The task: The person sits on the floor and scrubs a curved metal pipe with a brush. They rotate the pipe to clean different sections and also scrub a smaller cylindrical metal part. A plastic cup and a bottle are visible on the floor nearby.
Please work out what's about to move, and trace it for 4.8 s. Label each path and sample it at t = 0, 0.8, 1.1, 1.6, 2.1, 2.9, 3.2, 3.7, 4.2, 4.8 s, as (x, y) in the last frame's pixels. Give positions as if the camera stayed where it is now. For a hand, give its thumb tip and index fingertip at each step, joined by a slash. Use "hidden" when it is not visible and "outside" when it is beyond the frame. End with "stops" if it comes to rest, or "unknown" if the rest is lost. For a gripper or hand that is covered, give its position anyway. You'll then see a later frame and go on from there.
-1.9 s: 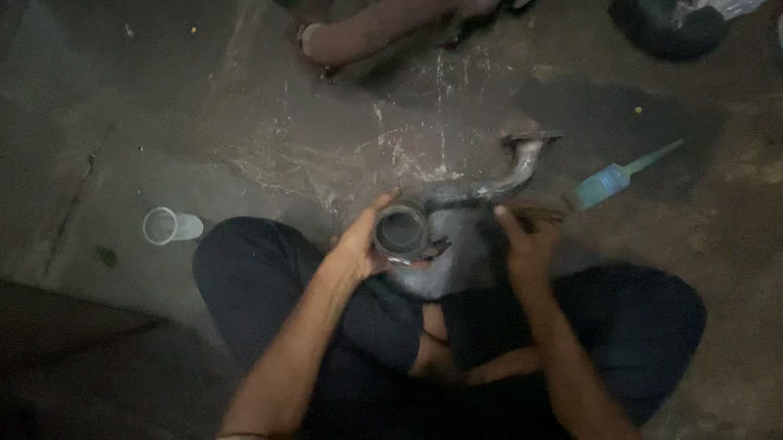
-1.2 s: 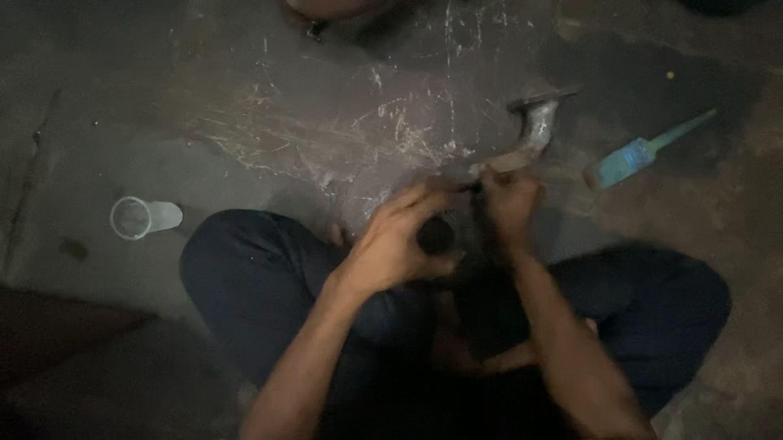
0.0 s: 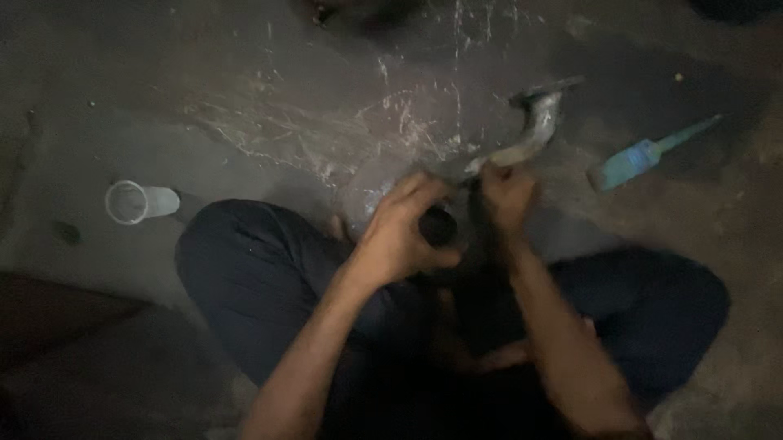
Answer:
curved metal pipe: (469, 171) (465, 169) (470, 171) (477, 167) (469, 169) (467, 168) (463, 169) (458, 169) (458, 169) (450, 172)
flat metal scraper blade: (509, 155) (569, 141) (572, 141) (578, 146) (567, 157) (540, 163) (529, 163) (527, 156) (528, 151) (503, 161)
left hand: (453, 253)/(454, 192) (470, 267)/(470, 204) (469, 283)/(471, 218) (478, 296)/(482, 234) (478, 296)/(482, 236) (477, 299)/(484, 237) (477, 292)/(482, 240) (477, 288)/(484, 239) (475, 298)/(485, 241) (476, 301)/(483, 247)
right hand: (491, 163)/(501, 173) (531, 157)/(538, 173) (540, 149)/(540, 162) (547, 151)/(548, 156) (543, 159)/(543, 166) (516, 165)/(519, 169) (505, 167)/(512, 180) (508, 165)/(507, 171) (507, 157)/(510, 175) (486, 170)/(499, 181)

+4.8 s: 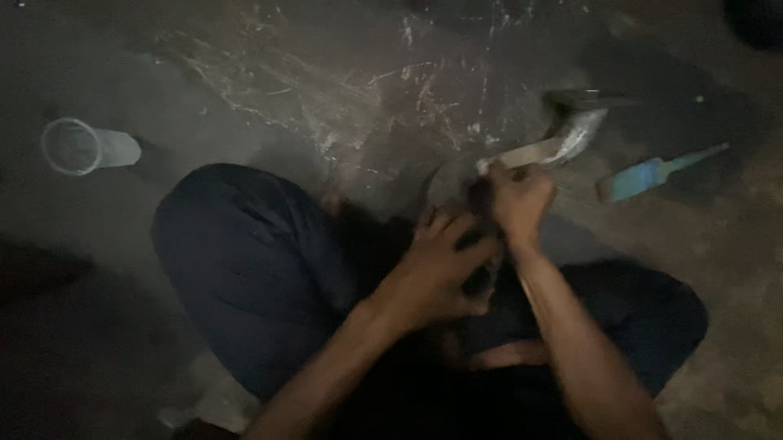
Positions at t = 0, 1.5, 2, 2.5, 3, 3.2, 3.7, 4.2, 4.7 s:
curved metal pipe: (475, 167) (472, 163) (497, 164) (497, 165) (514, 163) (524, 163) (523, 166) (530, 168) (512, 177)
flat metal scraper blade: (519, 156) (490, 151) (472, 151) (487, 150) (602, 199) (573, 202) (502, 185) (493, 197) (470, 226)
left hand: (482, 311)/(499, 255) (454, 272)/(447, 182) (446, 243)/(440, 179) (453, 233)/(435, 169) (485, 248)/(464, 161) (483, 230)/(451, 146) (468, 222)/(453, 144) (466, 237)/(468, 153) (473, 228)/(481, 164)
right hand: (498, 164)/(510, 177) (468, 160)/(479, 158) (453, 159)/(458, 159) (462, 168)/(460, 161) (566, 200)/(563, 200) (530, 204)/(529, 195) (482, 195)/(490, 178) (475, 204)/(482, 184) (460, 238)/(465, 222)

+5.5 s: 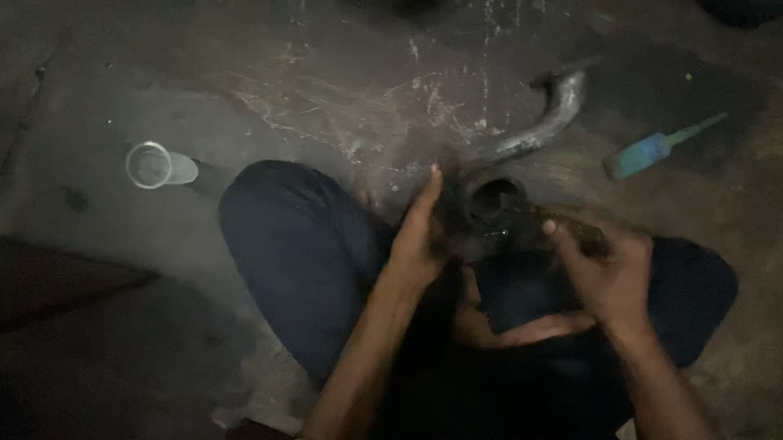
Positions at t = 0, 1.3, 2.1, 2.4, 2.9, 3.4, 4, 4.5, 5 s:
curved metal pipe: (499, 153) (506, 70) (521, 172) (487, 118) (378, 37) (371, 39) (379, 47) (378, 47) (385, 43)
flat metal scraper blade: (560, 224) (608, 282) (621, 286) (616, 276) (488, 185) (464, 136) (460, 139) (453, 131) (465, 128)
left hand: (434, 166)/(467, 162) (493, 179)/(452, 119) (445, 188)/(480, 167) (430, 184)/(437, 122) (324, 104)/(310, 32) (305, 100)/(291, 52) (328, 111)/(292, 35) (314, 104)/(291, 41) (321, 107)/(307, 46)
right hand: (550, 226)/(554, 213) (613, 301)/(603, 299) (622, 301)/(610, 304) (619, 296)/(607, 300) (498, 192)/(493, 204) (465, 144)/(475, 148) (468, 138)/(467, 153) (457, 144)/(464, 147) (463, 124)/(466, 137)

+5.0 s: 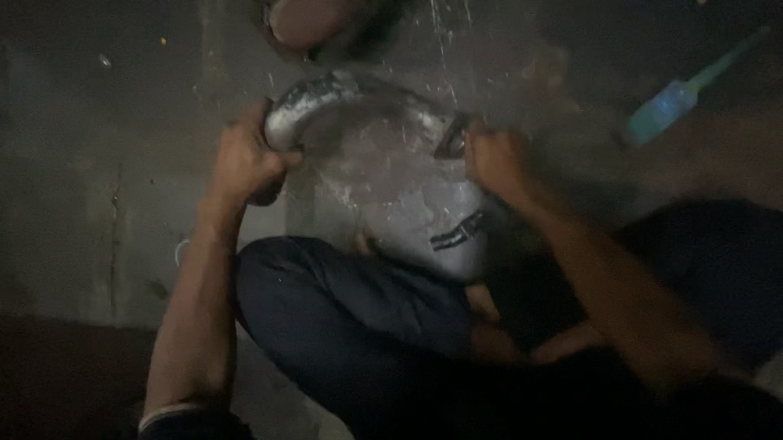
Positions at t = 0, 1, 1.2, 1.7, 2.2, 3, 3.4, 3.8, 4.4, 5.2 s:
curved metal pipe: (343, 86) (380, 127) (380, 132) (412, 139) (349, 66) (401, 161) (406, 179) (377, 204) (364, 210) (363, 214)
flat metal scraper blade: (465, 134) (609, 163) (613, 162) (607, 154) (612, 159) (470, 181) (492, 162) (476, 191) (421, 168) (434, 197)
left hand: (298, 160)/(277, 112) (273, 135)/(293, 119) (266, 141)/(287, 120) (354, 146)/(374, 119) (336, 165)/(289, 123) (409, 244)/(363, 191) (395, 266)/(373, 192) (365, 290)/(347, 224) (348, 286)/(335, 228) (348, 289)/(336, 221)
right hand: (460, 131)/(469, 143) (619, 173)/(612, 192) (623, 169)/(615, 196) (618, 159)/(608, 179) (618, 172)/(604, 181) (477, 185)/(463, 193) (471, 167)/(481, 161) (434, 197)/(437, 184) (400, 182)/(417, 157) (394, 205)/(414, 191)

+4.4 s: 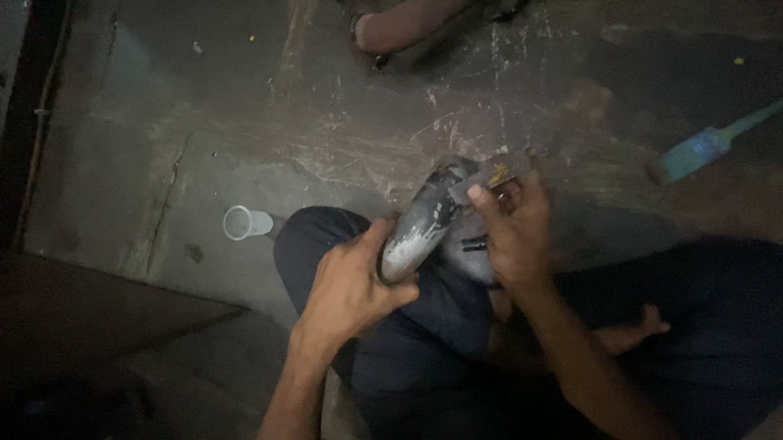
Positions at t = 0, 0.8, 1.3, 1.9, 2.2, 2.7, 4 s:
flat metal scraper blade: (493, 176) (505, 207) (512, 217) (518, 198) (509, 204) (518, 186) (513, 183)
right hand: (471, 187)/(488, 164) (465, 210)/(481, 198) (471, 216)/(480, 206) (471, 218)/(478, 211) (466, 211)/(473, 202) (471, 211)/(481, 205) (465, 208)/(481, 199)

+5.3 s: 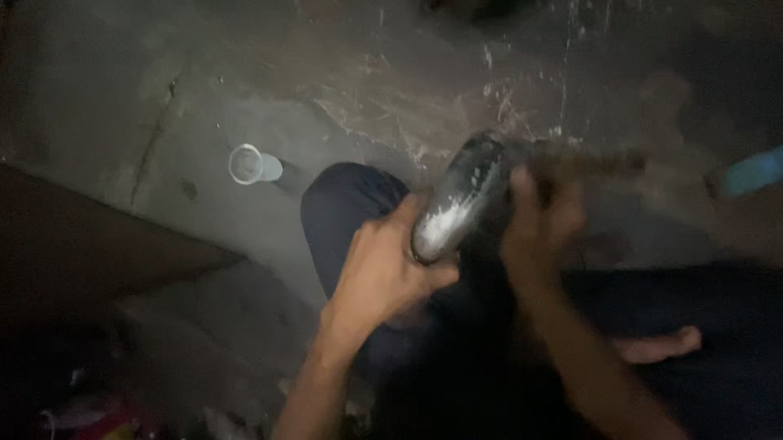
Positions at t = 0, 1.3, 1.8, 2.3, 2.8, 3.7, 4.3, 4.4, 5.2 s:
flat metal scraper blade: (585, 164) (563, 131) (558, 135) (550, 150) (536, 170) (548, 162) (523, 190) (531, 178) (539, 177)
right hand: (520, 186)/(536, 173) (514, 144)/(517, 137) (515, 147)/(519, 140) (509, 156)/(515, 147) (500, 177)/(505, 170) (507, 185)/(506, 194) (506, 186)/(507, 180) (509, 194)/(508, 189) (497, 201)/(504, 190)

